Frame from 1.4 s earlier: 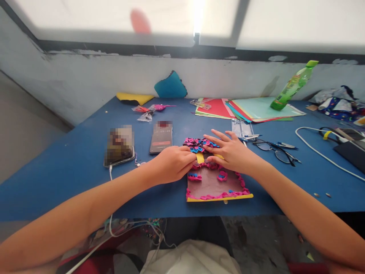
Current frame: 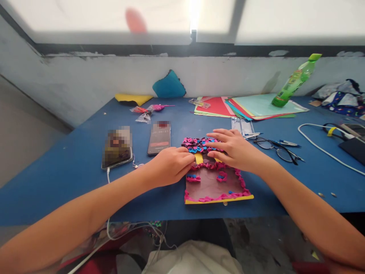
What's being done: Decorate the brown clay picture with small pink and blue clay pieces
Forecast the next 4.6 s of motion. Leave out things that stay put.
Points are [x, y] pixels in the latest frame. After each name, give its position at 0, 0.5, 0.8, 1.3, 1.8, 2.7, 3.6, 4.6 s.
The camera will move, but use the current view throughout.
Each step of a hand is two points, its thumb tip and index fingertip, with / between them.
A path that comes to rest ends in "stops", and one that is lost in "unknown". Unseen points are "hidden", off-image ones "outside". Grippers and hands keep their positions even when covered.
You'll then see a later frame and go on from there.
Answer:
left hand: [193, 163]/[189, 167] [197, 158]/[197, 160] [201, 160]/[201, 162] [191, 139]/[190, 144] [188, 132]/[177, 149] [185, 144]/[179, 154] [193, 155]/[183, 162] [191, 156]/[186, 163]
right hand: [208, 153]/[204, 148] [205, 154]/[202, 152] [200, 160]/[196, 161] [220, 134]/[220, 146] [215, 135]/[220, 140] [215, 141]/[227, 143] [211, 147]/[221, 142] [195, 155]/[191, 143]

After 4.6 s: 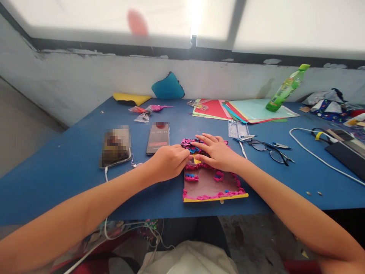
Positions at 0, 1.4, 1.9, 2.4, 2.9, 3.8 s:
left hand: [190, 156]/[184, 163] [194, 150]/[191, 155] [188, 148]/[182, 150] [189, 153]/[185, 159] stops
right hand: [193, 156]/[189, 144] [206, 147]/[206, 152] [212, 139]/[215, 141] [211, 139]/[211, 140] [208, 141]/[209, 144] [207, 146]/[210, 150]

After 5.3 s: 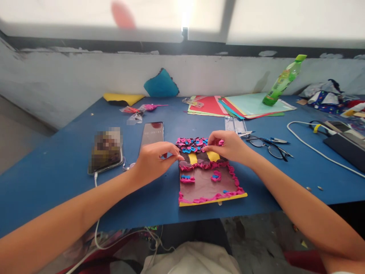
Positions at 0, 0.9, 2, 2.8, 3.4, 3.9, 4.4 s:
left hand: [182, 154]/[177, 161] [182, 152]/[175, 155] [185, 156]/[174, 159] [186, 158]/[175, 161] [187, 159]/[175, 161] [192, 165]/[175, 165] [195, 173]/[180, 177]
right hand: [202, 148]/[211, 148] [204, 150]/[202, 147] [209, 149]/[200, 147] [210, 153]/[202, 150] [209, 149]/[202, 147] [203, 153]/[193, 152] [192, 172]/[187, 176]

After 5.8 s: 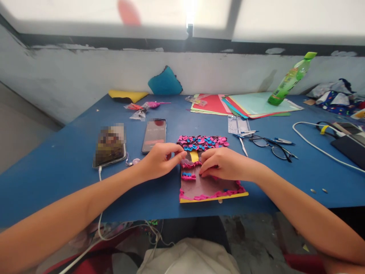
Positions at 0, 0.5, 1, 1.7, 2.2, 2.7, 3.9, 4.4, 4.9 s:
left hand: [186, 153]/[182, 162] [186, 154]/[182, 161] [189, 156]/[198, 154] [187, 163]/[199, 160] [183, 150]/[191, 157] [181, 147]/[185, 155] [181, 148]/[183, 159] [182, 149]/[184, 160] [185, 157]/[187, 163]
right hand: [203, 172]/[200, 179] [204, 153]/[208, 162] [204, 150]/[209, 160] [193, 159]/[205, 163] [203, 147]/[200, 151] [205, 146]/[215, 154] [198, 153]/[213, 154] [224, 136]/[212, 136] [221, 139]/[216, 141]

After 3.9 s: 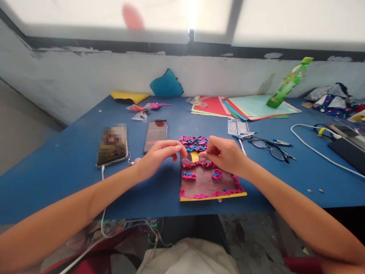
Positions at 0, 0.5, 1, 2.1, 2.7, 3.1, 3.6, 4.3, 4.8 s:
small lump of pink clay: hidden hidden hidden [160, 154] [187, 157] [192, 158] [192, 153] [190, 153] [189, 152]
left hand: [182, 148]/[184, 159] [183, 149]/[184, 160] [186, 157]/[188, 163] [165, 156]/[147, 161] [189, 161]/[177, 171] [197, 159]/[186, 172] [195, 155]/[189, 165] [193, 160]/[183, 164] [191, 152]/[189, 162]
right hand: [199, 153]/[213, 154] [223, 137]/[212, 137] [221, 140]/[215, 142] [214, 140]/[211, 142] [187, 175]/[192, 163] [192, 155]/[201, 165] [201, 147]/[207, 160] [198, 151]/[197, 156] [197, 154]/[193, 150]

